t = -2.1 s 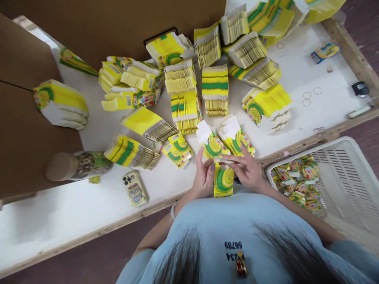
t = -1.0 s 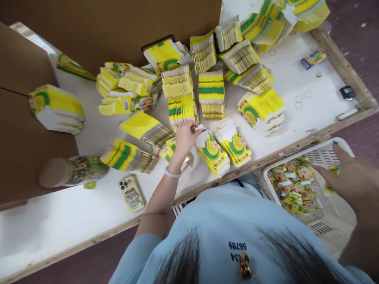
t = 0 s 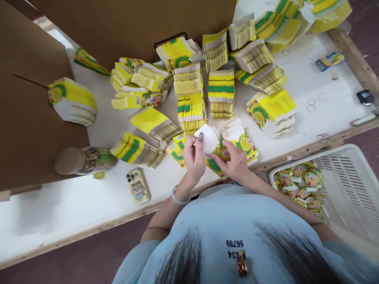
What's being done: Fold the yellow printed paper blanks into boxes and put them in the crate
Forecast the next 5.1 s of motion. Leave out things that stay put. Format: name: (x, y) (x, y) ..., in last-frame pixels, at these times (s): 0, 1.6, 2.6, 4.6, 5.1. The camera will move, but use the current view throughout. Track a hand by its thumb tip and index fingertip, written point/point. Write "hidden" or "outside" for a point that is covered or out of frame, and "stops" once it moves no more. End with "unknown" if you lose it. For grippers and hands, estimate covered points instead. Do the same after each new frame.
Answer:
yellow printed box blank: (213, 144) (228, 181) (352, 172) hidden hidden
small stack of yellow box blanks: (177, 150) (177, 150) (183, 148) (217, 146) (231, 145)
stack of yellow box blanks: (242, 142) (242, 142) (242, 142) (237, 142) (265, 133)
left hand: (200, 139)/(198, 151) (217, 168)/(226, 159) (182, 148)/(160, 142) (219, 156)/(200, 143) (228, 151)/(214, 136)
right hand: (211, 155)/(214, 141) (229, 182)/(225, 169) (317, 158)/(321, 141) (234, 144)/(242, 141) (256, 135)/(260, 133)

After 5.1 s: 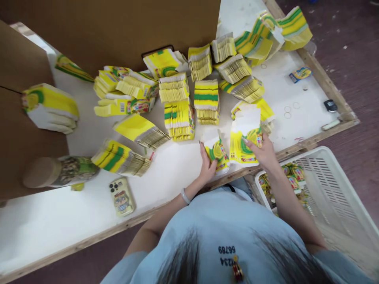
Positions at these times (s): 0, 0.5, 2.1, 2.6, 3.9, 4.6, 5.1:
stack of yellow box blanks: (246, 139) (229, 146) (226, 149) stops
yellow printed box blank: hidden (230, 143) (227, 168) (228, 182) hidden hidden hidden
yellow printed box blank: hidden hidden hidden (225, 144) (233, 130) (245, 145) (232, 163)
left hand: (215, 157)/(201, 143) (216, 151)/(205, 137) (221, 175)/(219, 154) (218, 172)/(226, 158) (223, 110)/(214, 122) (243, 166)/(242, 133) (225, 166)/(221, 142)
right hand: (238, 141)/(243, 139) (235, 140)/(238, 144) (228, 167)/(234, 154) (232, 179)/(227, 166) (259, 142)/(269, 124) (252, 141)/(240, 133) (240, 158)/(243, 148)

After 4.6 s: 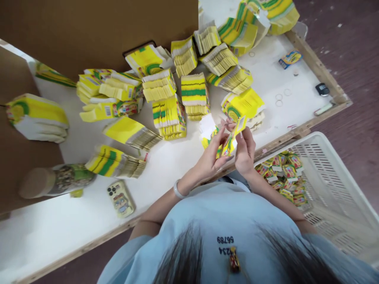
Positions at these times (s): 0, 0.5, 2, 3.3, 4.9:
yellow printed box blank: (230, 140) (220, 158) (219, 177) hidden hidden
yellow printed box blank: hidden hidden (216, 138) (231, 142) (216, 175)
left hand: (230, 161)/(228, 128) (214, 162)/(209, 138) (208, 160)/(211, 149) (229, 165)/(225, 132) (209, 168)/(213, 155)
right hand: (237, 135)/(226, 128) (227, 152)/(231, 142) (224, 172)/(212, 156) (236, 141)/(226, 131) (222, 176)/(212, 162)

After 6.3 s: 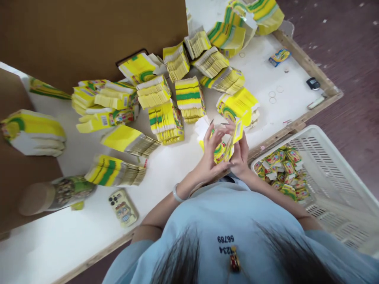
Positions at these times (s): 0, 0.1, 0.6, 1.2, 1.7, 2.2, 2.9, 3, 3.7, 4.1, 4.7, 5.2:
yellow printed box blank: (227, 144) (230, 142) (221, 141) (217, 169) (217, 178) (217, 176) hidden hidden hidden hidden hidden hidden
yellow printed box blank: hidden hidden hidden hidden (211, 138) (211, 138) (214, 129) (213, 131) (220, 152) (218, 163) (217, 178) (220, 176)
left hand: (232, 167)/(216, 128) (231, 164)/(214, 130) (221, 157)/(223, 146) (212, 167)/(213, 154) (211, 165)/(216, 151) (208, 156)/(215, 144) (202, 114)/(207, 115) (201, 117)/(207, 116) (217, 158)/(222, 148) (212, 166)/(207, 145) (209, 166)/(215, 153) (210, 169)/(208, 143)
right hand: (233, 140)/(222, 127) (234, 141)/(223, 128) (229, 141)/(221, 138) (221, 160)/(219, 159) (218, 179)/(212, 161) (227, 164)/(216, 159) (206, 137)/(211, 119) (206, 137)/(210, 121) (228, 141)/(222, 141) (222, 159)/(222, 149) (218, 176)/(211, 162) (224, 163)/(217, 160)

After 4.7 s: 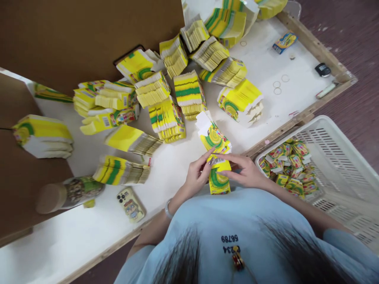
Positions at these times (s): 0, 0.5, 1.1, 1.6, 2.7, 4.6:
yellow printed box blank: (213, 135) (213, 135) (209, 128) (216, 140) (222, 156) (225, 171)
left hand: (211, 164)/(216, 150) (212, 167)/(209, 140) (200, 102)/(195, 110) (220, 160)/(211, 122) (216, 161)/(211, 141) (209, 165)/(234, 155)
right hand: (221, 173)/(213, 159) (226, 160)/(219, 157) (244, 133)/(251, 112) (228, 136)/(224, 122) (227, 151)/(233, 142) (231, 163)/(225, 158)

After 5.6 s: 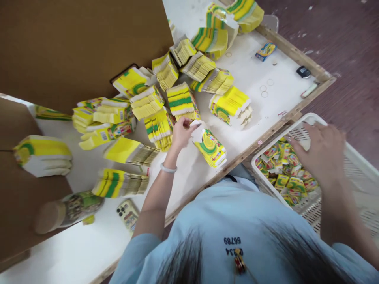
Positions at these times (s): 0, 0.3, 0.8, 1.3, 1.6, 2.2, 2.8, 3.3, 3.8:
yellow printed box blank: (208, 143) (203, 132) (210, 141) (222, 138) (212, 144) (214, 164) (218, 178) (218, 176) (223, 173)
left hand: (197, 124)/(191, 121) (193, 114)/(192, 122) (213, 158)/(203, 121) (227, 165)/(215, 129) (215, 156)/(213, 133) (211, 171)/(201, 147) (210, 166)/(218, 155) (212, 165)/(215, 152) (202, 148)/(203, 137)
right hand: (291, 137)/(298, 124) (234, 132)/(234, 117) (218, 136)/(211, 123) (222, 137)/(210, 132) (220, 132)/(213, 137) (219, 157)/(220, 148) (221, 179)/(215, 163) (219, 174)/(211, 161) (231, 162)/(222, 157)

